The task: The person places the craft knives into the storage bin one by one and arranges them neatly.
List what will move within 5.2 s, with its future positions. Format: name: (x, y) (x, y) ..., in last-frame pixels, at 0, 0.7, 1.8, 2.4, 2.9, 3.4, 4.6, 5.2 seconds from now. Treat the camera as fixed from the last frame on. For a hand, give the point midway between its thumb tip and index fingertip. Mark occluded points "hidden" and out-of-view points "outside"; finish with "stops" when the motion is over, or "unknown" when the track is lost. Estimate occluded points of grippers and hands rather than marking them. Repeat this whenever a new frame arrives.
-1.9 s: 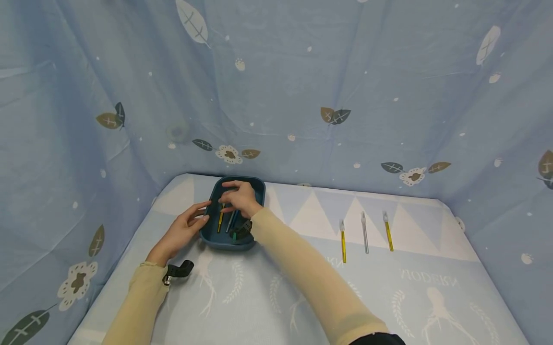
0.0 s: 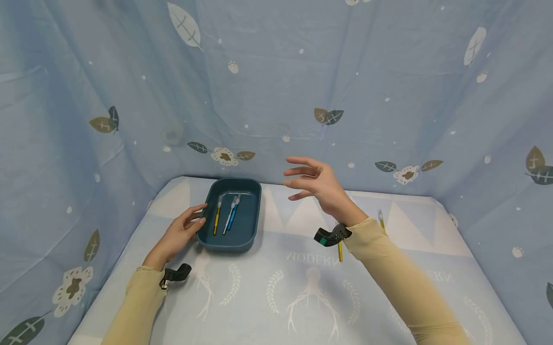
right hand: (284, 171) (333, 175) (345, 220) (340, 231) (336, 237) stops

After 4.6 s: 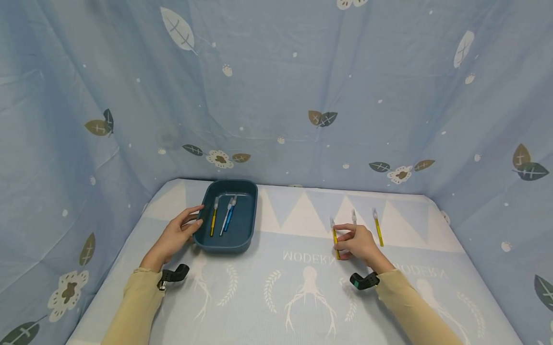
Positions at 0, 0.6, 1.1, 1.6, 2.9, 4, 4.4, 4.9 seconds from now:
yellow craft knife: (334, 238) (335, 239) (336, 238) (328, 235) (309, 206) (276, 196) (259, 195) (241, 196)
right hand: (332, 239) (333, 239) (333, 237) (325, 229) (307, 204) (274, 193) (256, 193) (237, 194)

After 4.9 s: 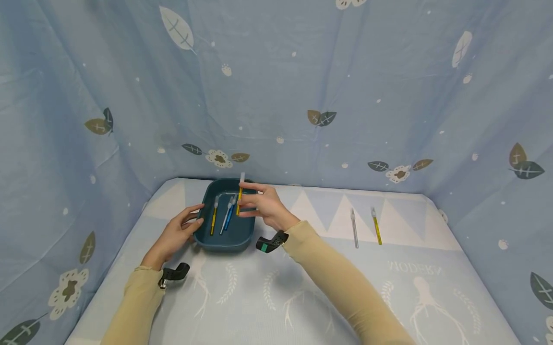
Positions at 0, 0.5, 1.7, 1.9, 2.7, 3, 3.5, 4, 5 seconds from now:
yellow craft knife: (240, 195) (224, 199) (213, 211) (212, 212) (215, 222) (223, 217) stops
right hand: (236, 193) (218, 199) (207, 203) (205, 203) (204, 205) (208, 201) (220, 185) (240, 174) (299, 175)

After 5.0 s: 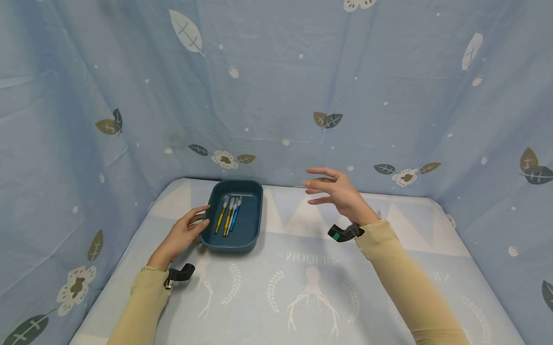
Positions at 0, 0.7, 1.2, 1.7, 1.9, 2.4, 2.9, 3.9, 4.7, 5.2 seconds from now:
right hand: (304, 177) (349, 186) (357, 196) (358, 211) (358, 216) (357, 224) (357, 225) (354, 229) (356, 227) (355, 221)

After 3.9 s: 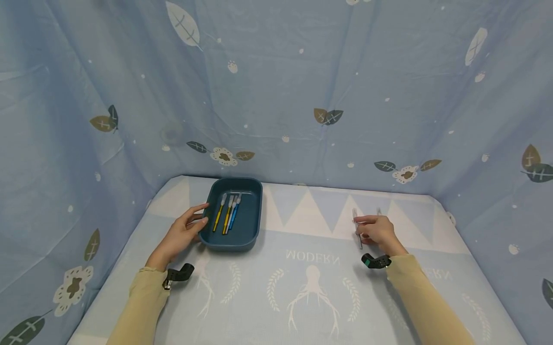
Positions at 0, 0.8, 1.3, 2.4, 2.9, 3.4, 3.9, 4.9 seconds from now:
silver craft knife: (358, 229) (360, 229) (358, 226) (346, 204) (340, 201) (328, 201) (311, 197) (281, 193)
right hand: (354, 227) (357, 225) (355, 219) (345, 200) (338, 197) (327, 195) (311, 192) (278, 187)

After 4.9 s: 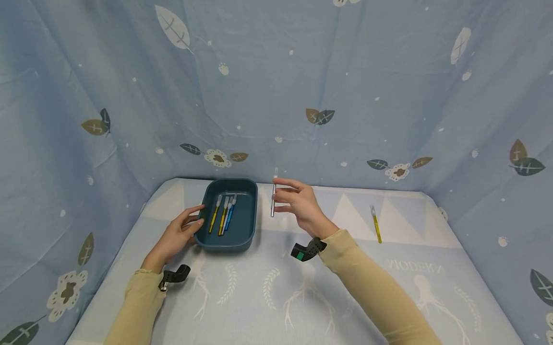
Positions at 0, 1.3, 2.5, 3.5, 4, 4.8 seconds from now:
silver craft knife: (274, 193) (226, 196) (216, 202) (211, 219) stops
right hand: (272, 186) (222, 191) (212, 196) (207, 201) (215, 194) (240, 189)

